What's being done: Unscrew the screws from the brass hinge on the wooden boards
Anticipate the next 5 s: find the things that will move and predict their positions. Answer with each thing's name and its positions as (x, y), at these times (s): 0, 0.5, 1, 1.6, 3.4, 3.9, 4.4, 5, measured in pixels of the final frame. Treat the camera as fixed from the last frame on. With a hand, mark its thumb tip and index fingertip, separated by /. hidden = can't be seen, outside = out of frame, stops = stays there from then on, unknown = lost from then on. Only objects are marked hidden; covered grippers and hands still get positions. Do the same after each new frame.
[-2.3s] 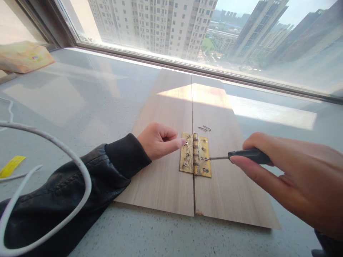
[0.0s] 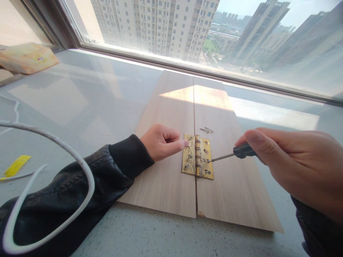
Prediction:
black-handled screwdriver: hidden hidden (241, 155) (242, 154) hidden (238, 153) (276, 164) (228, 164)

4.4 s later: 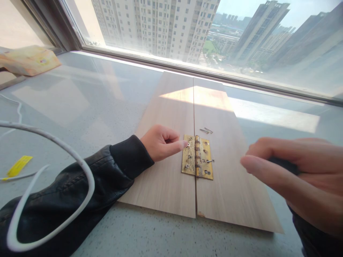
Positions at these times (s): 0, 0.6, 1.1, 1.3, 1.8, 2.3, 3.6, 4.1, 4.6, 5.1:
black-handled screwdriver: (273, 163) (227, 164) (235, 140) (233, 138) (233, 137) (243, 182) (241, 182) (240, 182) (237, 188) (235, 183)
metal screw: (211, 161) (210, 162) (210, 134) (204, 134) stops
right hand: (237, 160)/(251, 177) (214, 162)/(225, 169) (217, 137)/(216, 135) (218, 136)/(216, 130) (232, 140)/(238, 122) (239, 188)/(259, 169) (250, 191)/(268, 179) (256, 193)/(267, 178) (268, 222)/(235, 186) (261, 208)/(250, 178)

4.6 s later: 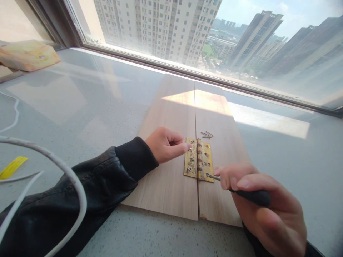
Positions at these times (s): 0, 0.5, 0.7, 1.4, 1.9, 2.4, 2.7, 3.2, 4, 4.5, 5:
black-handled screwdriver: (241, 191) (238, 186) (242, 187) (240, 187) (238, 188) (241, 185) (242, 184) (241, 185) (246, 188) (242, 183) (251, 216)
right hand: (271, 224)/(239, 190) (264, 211)/(253, 182) (274, 206)/(244, 182) (255, 201)/(254, 175) (275, 204)/(234, 178) (266, 198)/(247, 174) (275, 197)/(249, 175) (273, 205)/(239, 187) (291, 189)/(235, 197) (280, 202)/(254, 176) (303, 183)/(243, 213)

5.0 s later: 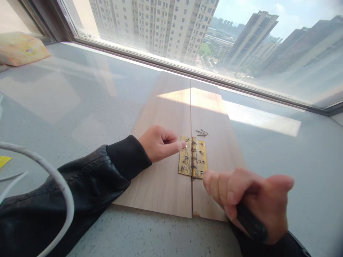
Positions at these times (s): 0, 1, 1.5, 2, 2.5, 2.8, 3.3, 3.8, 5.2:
black-handled screwdriver: (242, 213) (236, 181) (231, 181) (238, 190) (234, 177) (232, 180) stops
right hand: (293, 180)/(235, 210) (264, 193)/(256, 175) (257, 192)/(239, 173) (283, 188)/(228, 199) (235, 183)/(236, 175) (233, 191)/(235, 172) (243, 196)/(237, 174) (272, 203)/(222, 178) (256, 201)/(239, 181)

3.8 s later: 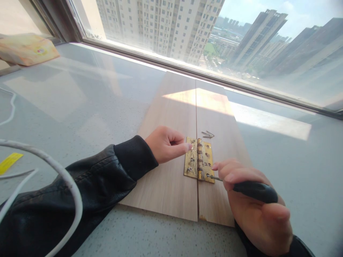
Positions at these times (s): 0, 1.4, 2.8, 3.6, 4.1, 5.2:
black-handled screwdriver: (244, 187) (242, 188) (249, 186) (252, 189) (248, 191) (246, 188)
right hand: (287, 212)/(231, 182) (269, 209)/(249, 187) (297, 177)/(241, 186) (289, 189)/(267, 209) (297, 212)/(258, 189) (304, 209)/(258, 185)

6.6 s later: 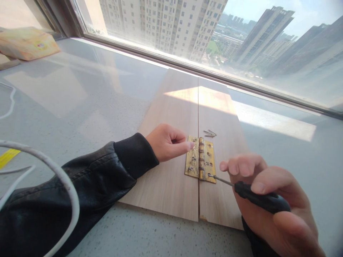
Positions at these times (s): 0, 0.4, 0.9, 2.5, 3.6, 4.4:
black-handled screwdriver: (250, 192) (251, 191) (250, 197) (253, 188) (269, 184) (249, 185)
metal screw: (212, 176) (213, 176) (210, 175) (211, 176) (212, 176) (221, 170)
right hand: (291, 216)/(258, 193) (309, 224)/(265, 181) (298, 242)/(250, 205) (322, 200)/(265, 181) (242, 182)/(246, 190) (229, 177)/(227, 171)

